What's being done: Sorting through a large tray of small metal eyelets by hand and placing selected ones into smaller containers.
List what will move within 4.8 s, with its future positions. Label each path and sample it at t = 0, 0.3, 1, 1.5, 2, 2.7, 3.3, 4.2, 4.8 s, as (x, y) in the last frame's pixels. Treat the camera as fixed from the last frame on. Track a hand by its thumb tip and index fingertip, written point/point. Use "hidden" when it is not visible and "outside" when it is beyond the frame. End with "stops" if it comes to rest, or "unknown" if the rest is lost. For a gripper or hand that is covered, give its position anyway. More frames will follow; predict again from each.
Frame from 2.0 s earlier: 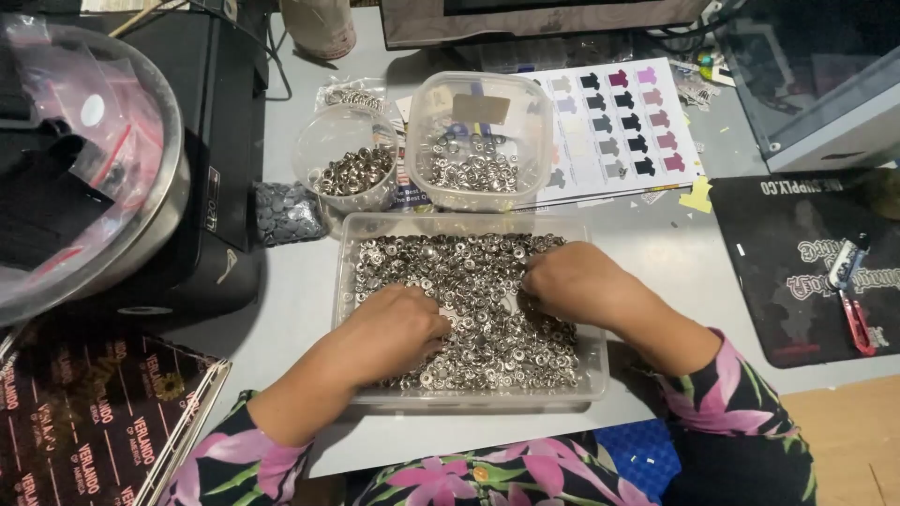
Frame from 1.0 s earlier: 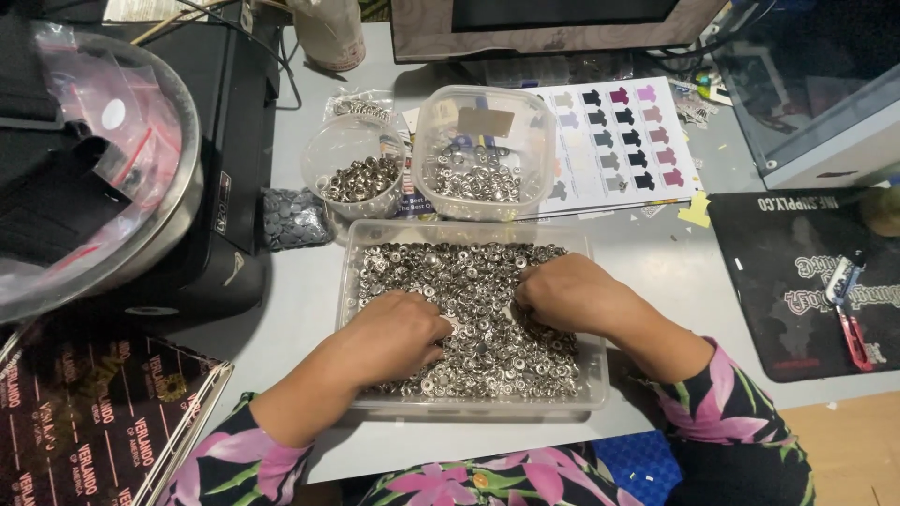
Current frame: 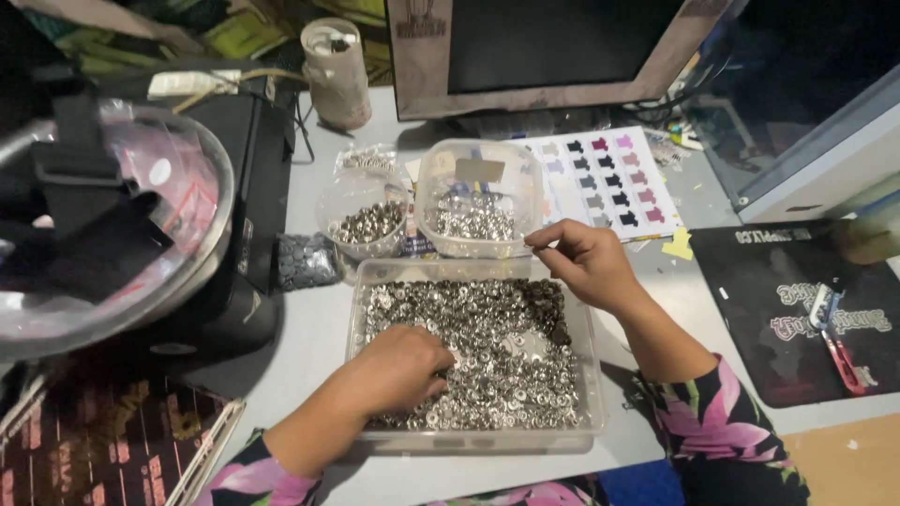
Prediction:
thin silver metal ring: (534, 249) (536, 196) (521, 201) hidden hidden hidden hidden hidden hidden
left hand: (438, 387)/(439, 374) (446, 385)/(429, 385) (440, 386)/(432, 375) (447, 373)/(455, 339) (444, 380)/(456, 340) (444, 376)/(454, 337) (445, 381)/(456, 341) (419, 366)/(433, 363) (435, 366)/(439, 352)
right hand: (537, 251)/(531, 246) (542, 204)/(542, 202) (529, 207)/(523, 201) (506, 310)/(491, 302) (505, 264)/(512, 259) (492, 276)/(522, 257) (534, 184)/(532, 178) (566, 304)/(555, 318) (494, 347)/(485, 347)

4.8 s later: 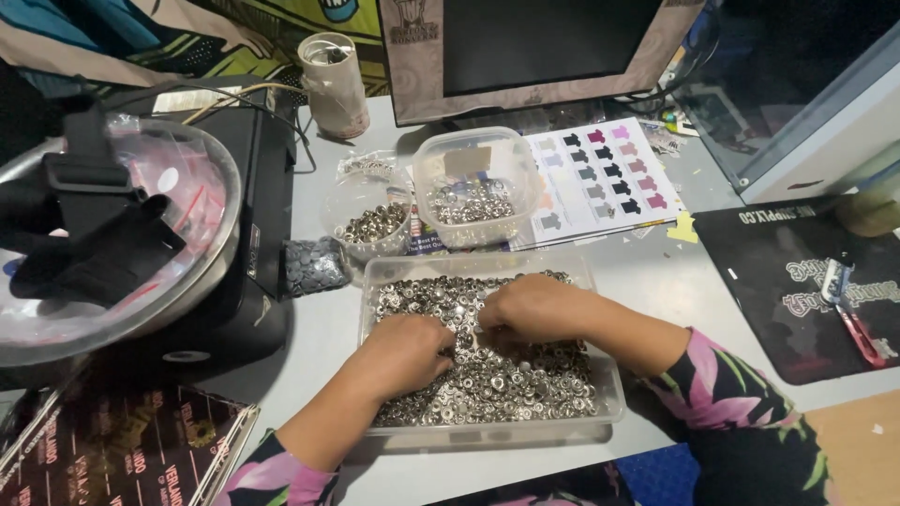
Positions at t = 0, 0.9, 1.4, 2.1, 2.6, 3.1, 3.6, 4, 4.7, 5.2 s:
small silver metal eyelet: hidden hidden hidden hidden (450, 307) (453, 306) (452, 308) (453, 295) (519, 199) hidden
left hand: (444, 364)/(447, 350) (463, 392)/(474, 372) (460, 376)/(459, 357) (461, 363)/(456, 349) (448, 316)/(465, 306) (453, 318)/(462, 303) (451, 321)/(453, 300) (452, 315)/(452, 292) (448, 311)/(454, 298) (440, 413)/(459, 391)
right hand: (503, 342)/(494, 343) (512, 202)/(500, 201) (488, 327)/(475, 329) (489, 314)/(486, 319) (466, 318)/(456, 317) (456, 320)/(454, 316) (461, 321)/(454, 318) (460, 310)/(453, 312) (532, 200)/(521, 205) (533, 376)/(493, 393)

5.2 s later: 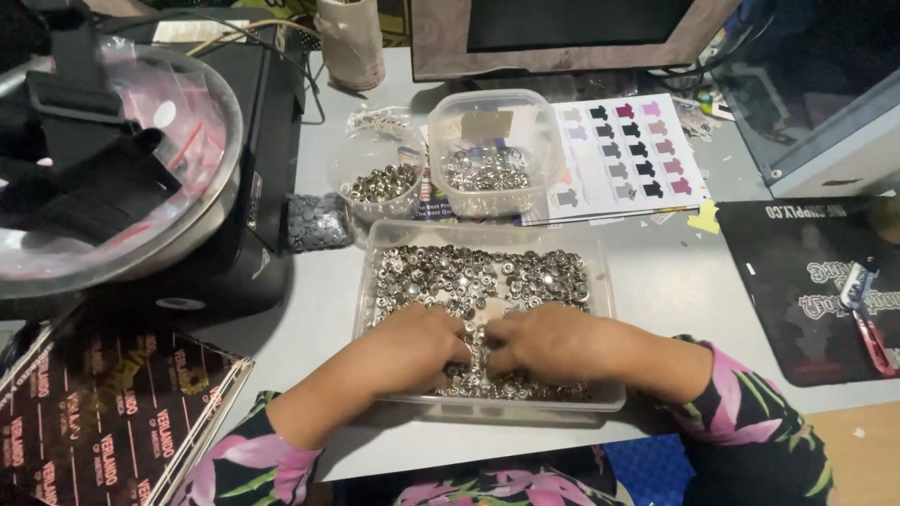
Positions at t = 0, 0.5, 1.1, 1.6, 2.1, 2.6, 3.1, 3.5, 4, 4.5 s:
left hand: (438, 383)/(459, 363) (434, 320)/(441, 329) (443, 311)/(451, 319) (438, 359)/(452, 344) (419, 350)/(438, 347) (448, 344)/(458, 346) (455, 334)/(459, 341) (447, 334)/(456, 336) stops
right hand: (535, 354)/(493, 368) (528, 276)/(509, 280) (534, 286)/(518, 293) (540, 308)/(534, 317) (560, 267)/(542, 275) (544, 276)/(532, 275) (530, 348)/(524, 349) (528, 276)/(517, 277) (526, 296)/(516, 299) (519, 291)/(518, 289)

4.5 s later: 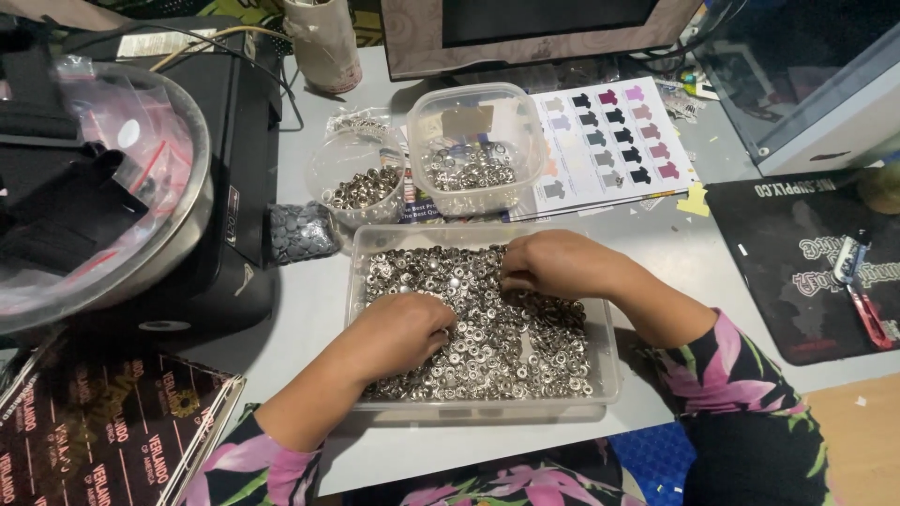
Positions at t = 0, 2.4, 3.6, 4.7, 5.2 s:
left hand: (439, 338)/(448, 335) (483, 461)/(480, 445) (405, 286)/(415, 297) (453, 295)/(479, 295) (464, 279)/(466, 283)
right hand: (510, 287)/(510, 285) (531, 280)/(524, 270) (543, 265)/(527, 271) (522, 282)/(513, 283) (519, 280)/(511, 281)

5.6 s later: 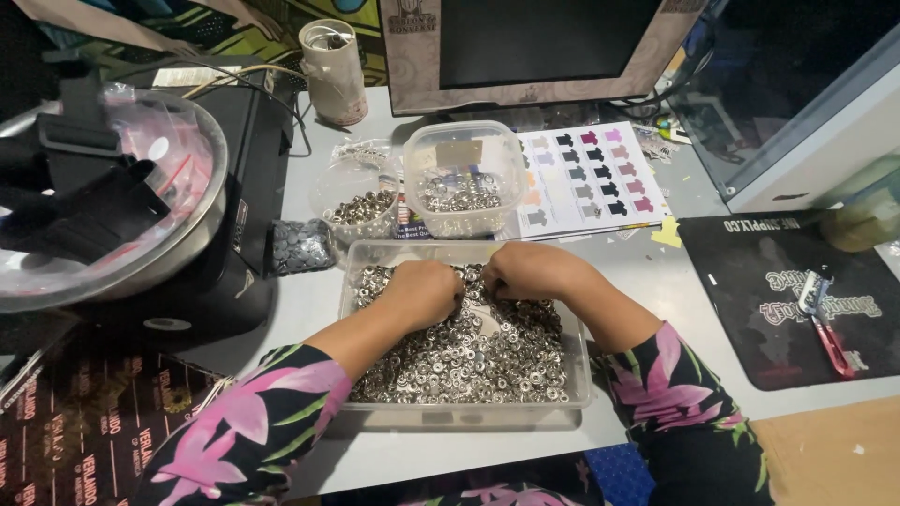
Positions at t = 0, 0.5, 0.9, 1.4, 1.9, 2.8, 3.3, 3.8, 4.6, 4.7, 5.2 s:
left hand: (446, 302)/(446, 302) (451, 303)/(452, 295) (450, 218)/(450, 219) (451, 181)/(452, 183) (407, 168)/(408, 169) (453, 219)/(448, 208) (409, 301)/(418, 281) (400, 307)/(407, 293) (400, 312)/(407, 291) (401, 313)/(411, 289) (389, 307)/(394, 306)
right hand: (499, 296)/(491, 296) (494, 301)/(487, 302) (490, 304)/(484, 303) (495, 307)/(492, 305) (502, 307)/(497, 300) (514, 199)/(500, 186) (501, 300)/(491, 312) (508, 296)/(506, 298) (504, 272)/(487, 270) (508, 279)/(478, 270) (515, 315)/(511, 323)

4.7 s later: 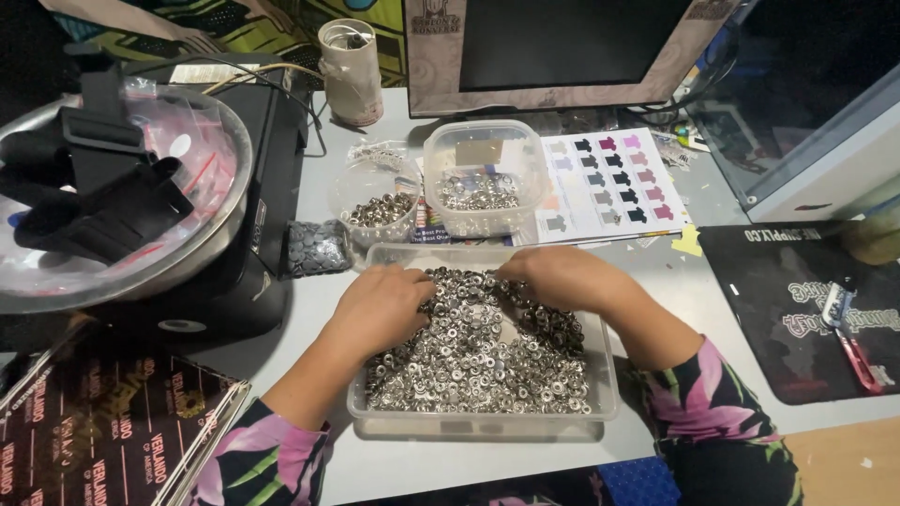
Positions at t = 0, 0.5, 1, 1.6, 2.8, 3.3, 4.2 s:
left hand: (422, 322)/(431, 297) (409, 315)/(413, 314) (421, 314)/(420, 313) (418, 315)/(424, 311) (424, 322)/(426, 308) (422, 324)/(426, 309) (441, 379)/(462, 357)
right hand: (532, 289)/(501, 279) (537, 325)/(533, 334) (530, 281)/(517, 293) (535, 294)/(525, 299) (513, 307)/(504, 292) (515, 268)/(507, 271) (520, 342)/(463, 328)

